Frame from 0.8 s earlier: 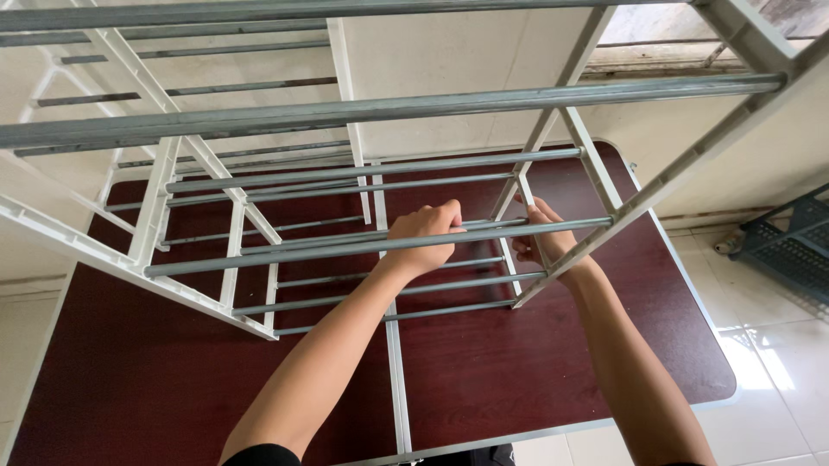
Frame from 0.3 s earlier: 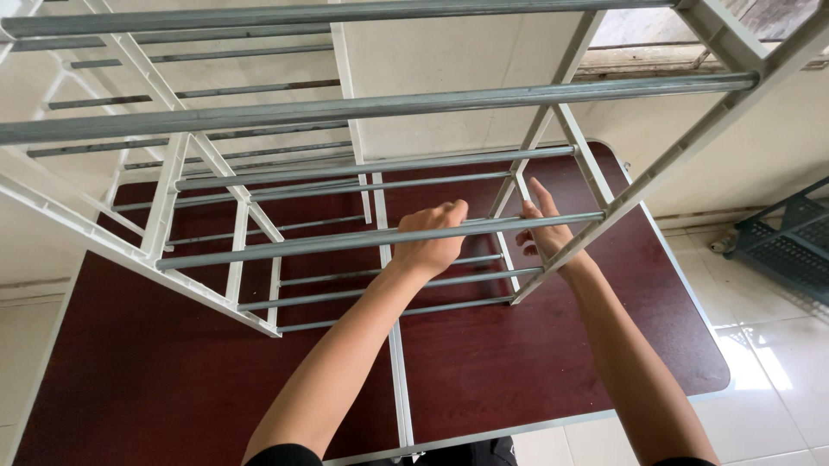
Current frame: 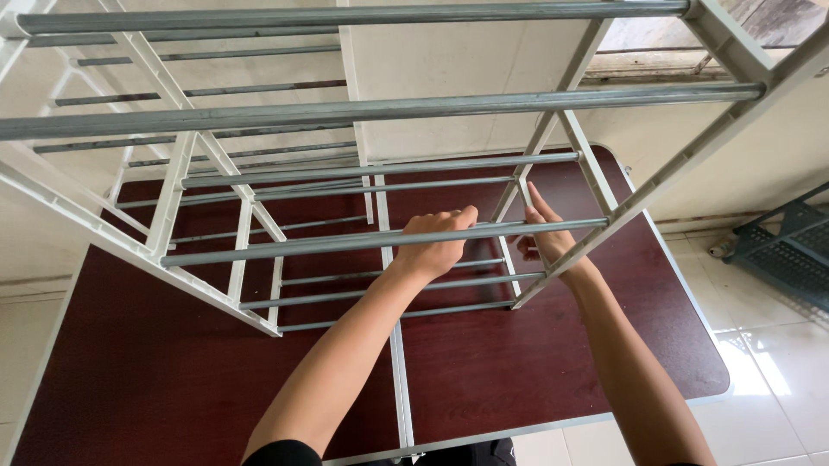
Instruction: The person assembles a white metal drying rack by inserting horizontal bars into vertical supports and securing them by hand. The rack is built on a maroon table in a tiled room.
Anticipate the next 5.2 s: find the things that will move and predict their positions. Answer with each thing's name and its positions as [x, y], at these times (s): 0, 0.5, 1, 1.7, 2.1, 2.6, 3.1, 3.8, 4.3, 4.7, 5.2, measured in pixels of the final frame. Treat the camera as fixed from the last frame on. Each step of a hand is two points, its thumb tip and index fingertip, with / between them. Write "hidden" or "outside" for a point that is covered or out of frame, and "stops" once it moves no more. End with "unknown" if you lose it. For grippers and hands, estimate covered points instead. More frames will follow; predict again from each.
white rack with gray metal bars: [386, 171] [388, 172] [385, 179] [386, 189] [385, 202] [388, 187] [385, 182] [371, 185] [366, 157] [352, 148] [346, 173]
left hand: [463, 218]/[463, 226] [461, 227]/[466, 227] [464, 217]/[453, 202] [445, 187]/[440, 192] [442, 193]/[441, 191] [457, 195]/[447, 175] [497, 274]/[487, 253] [551, 223]/[546, 219] [563, 124]/[574, 104] [552, 96]/[548, 91] [534, 158]/[556, 134]
right hand: [529, 206]/[532, 183] [525, 211]/[529, 186] [520, 214]/[534, 180] [522, 204]/[522, 179] [522, 201]/[523, 179] [519, 207]/[525, 191] [581, 192]/[583, 181] [635, 163]/[768, 123] [639, 111]/[722, 96] [626, 113]/[699, 106] [622, 144]/[690, 111]

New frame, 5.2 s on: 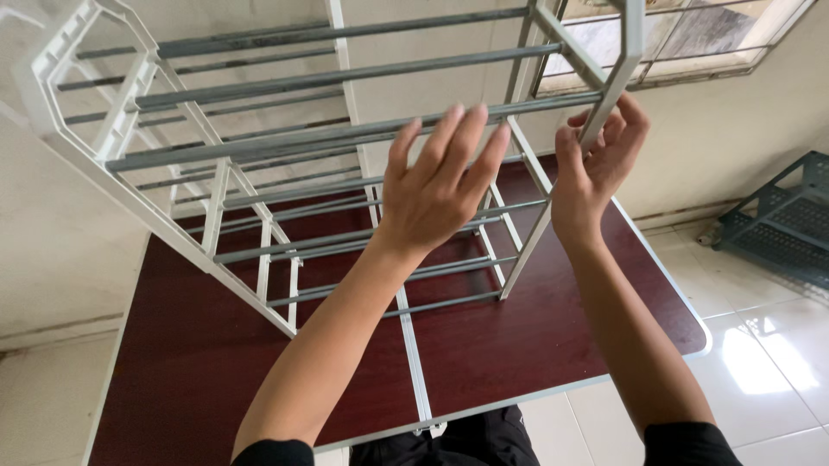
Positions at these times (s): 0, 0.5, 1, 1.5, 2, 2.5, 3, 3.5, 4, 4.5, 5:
white rack with gray metal bars: [363, 175] [382, 184] [381, 183] [379, 180] [378, 176] [385, 176] [409, 176] [518, 174] [547, 152] [533, 111] [514, 98]
left hand: [492, 146]/[503, 126] [463, 223]/[447, 217] [463, 219]/[441, 223] [466, 217]/[441, 222] [424, 257]/[421, 249] [360, 296]/[341, 238] [371, 304]/[357, 244] [449, 296]/[445, 236] [478, 260]/[477, 209] [477, 218]/[470, 167] [464, 206]/[456, 152]
right hand: [564, 134]/[608, 104] [542, 200]/[565, 184] [537, 205]/[554, 175] [539, 196]/[551, 166] [463, 254]/[484, 234] [428, 282]/[405, 225] [459, 281]/[424, 231] [540, 286]/[512, 234] [558, 257]/[535, 210] [545, 211]/[527, 163] [524, 194]/[509, 149]

